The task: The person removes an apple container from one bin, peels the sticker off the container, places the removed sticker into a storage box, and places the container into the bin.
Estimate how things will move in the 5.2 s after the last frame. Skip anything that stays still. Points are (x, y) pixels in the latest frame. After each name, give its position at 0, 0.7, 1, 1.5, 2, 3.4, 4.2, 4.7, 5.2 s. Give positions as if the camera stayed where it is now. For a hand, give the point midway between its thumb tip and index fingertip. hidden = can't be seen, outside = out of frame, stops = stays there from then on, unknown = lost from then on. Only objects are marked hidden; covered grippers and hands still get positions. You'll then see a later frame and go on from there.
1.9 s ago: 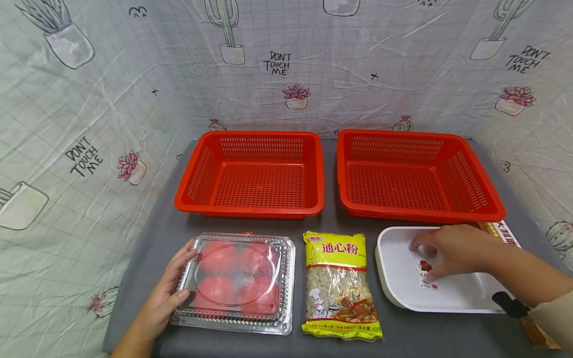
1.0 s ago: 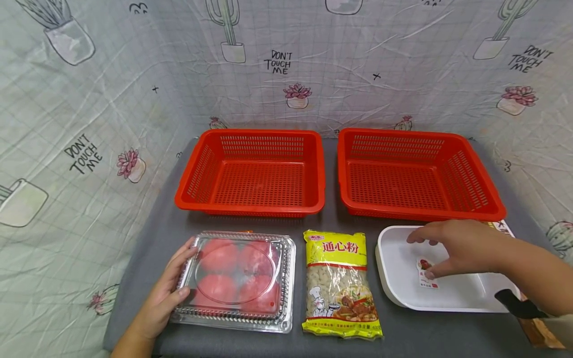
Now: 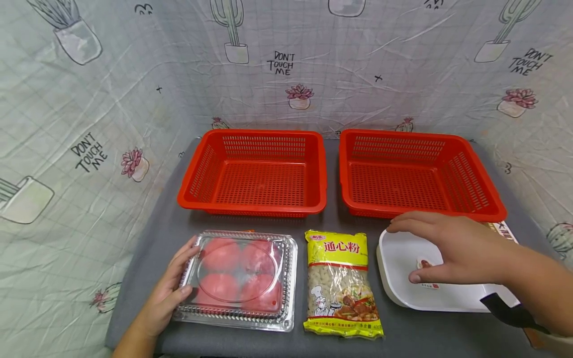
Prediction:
right hand: (395, 257) (366, 261) (346, 267) (324, 272) (299, 273) (278, 258) stops

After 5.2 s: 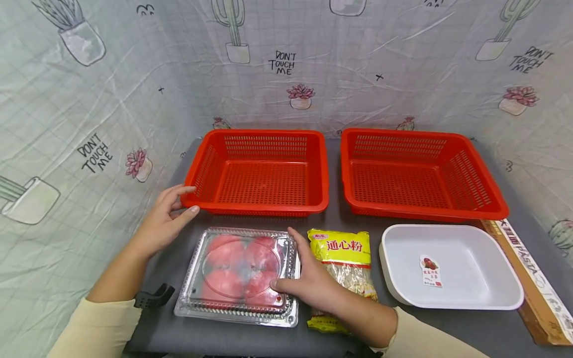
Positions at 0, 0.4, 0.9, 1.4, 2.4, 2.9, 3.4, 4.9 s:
clear plastic container of red apples: (240, 273) (240, 273) (239, 274) (240, 275) (244, 281) (245, 281) (248, 269) (244, 160)
right hand: (278, 254) (279, 254) (277, 255) (278, 255) (283, 256) (288, 255) (295, 241) (290, 136)

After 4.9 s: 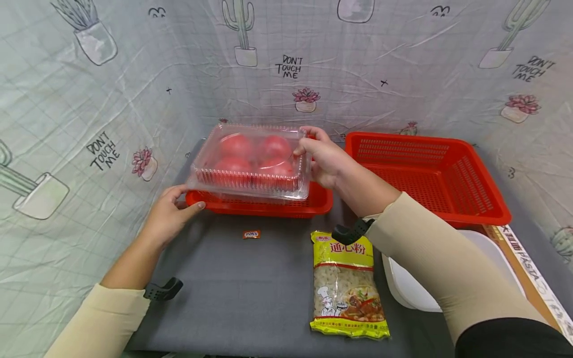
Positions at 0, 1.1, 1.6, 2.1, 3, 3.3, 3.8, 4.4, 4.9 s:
clear plastic container of red apples: (252, 161) (253, 171) (250, 176) stops
right hand: (297, 138) (282, 150) (278, 155) (278, 159) (278, 164) (279, 163) (284, 155) stops

